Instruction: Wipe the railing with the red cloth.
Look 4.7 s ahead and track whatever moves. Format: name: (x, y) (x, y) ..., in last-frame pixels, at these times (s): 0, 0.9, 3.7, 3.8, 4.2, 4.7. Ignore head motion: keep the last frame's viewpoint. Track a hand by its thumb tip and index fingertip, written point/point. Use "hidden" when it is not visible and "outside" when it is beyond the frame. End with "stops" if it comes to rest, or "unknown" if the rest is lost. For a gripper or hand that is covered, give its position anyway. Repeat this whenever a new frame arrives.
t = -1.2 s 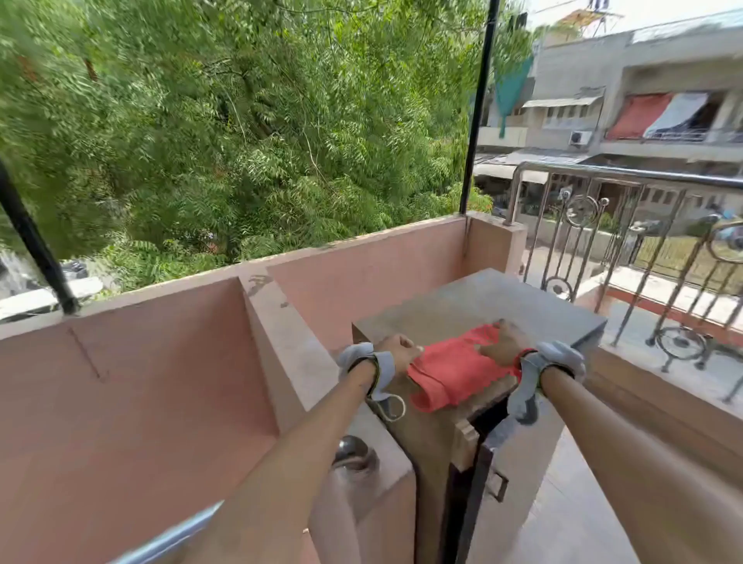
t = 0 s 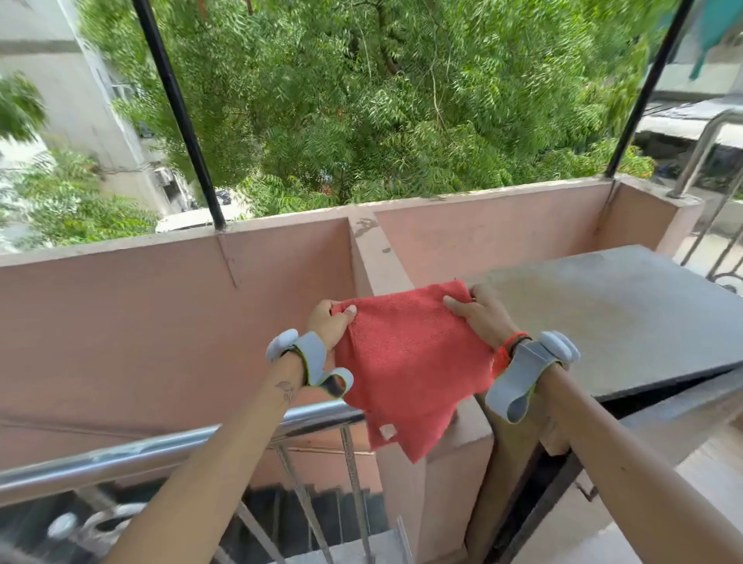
red cloth: (411, 357) (347, 410) (159, 454) (177, 450) (111, 464) (199, 445)
left hand: (350, 307)/(346, 308) (288, 384)/(288, 379) (19, 515)/(22, 454) (14, 514)/(24, 451) outside (75, 453)/(80, 446)
right hand: (443, 297)/(447, 306) (360, 384)/(351, 371) (90, 470)/(126, 439) (89, 460)/(141, 437) (22, 494)/(54, 451) (134, 459)/(188, 421)

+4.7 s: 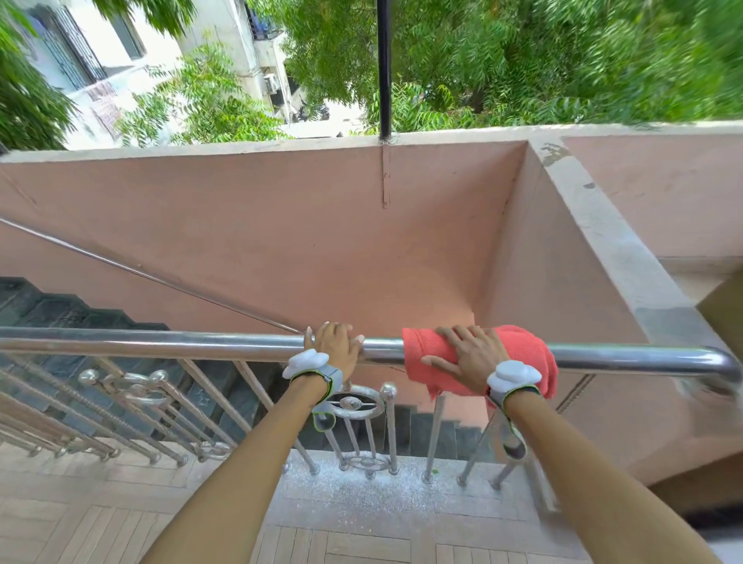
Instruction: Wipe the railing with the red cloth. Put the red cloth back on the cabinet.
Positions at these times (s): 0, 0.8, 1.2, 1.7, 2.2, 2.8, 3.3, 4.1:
red cloth: (479, 358) (563, 364) (538, 363) (533, 361) (694, 366) (720, 373) outside outside
left hand: (360, 337)/(351, 330) (405, 336)/(407, 334) (401, 334)/(401, 323) (452, 327)/(440, 339) (628, 332)/(600, 347) (709, 315)/(709, 306) outside outside
right hand: (434, 357)/(446, 331) (526, 344)/(534, 336) (488, 342)/(493, 333) (495, 362)/(489, 328) (679, 369)/(650, 326) outside outside outside

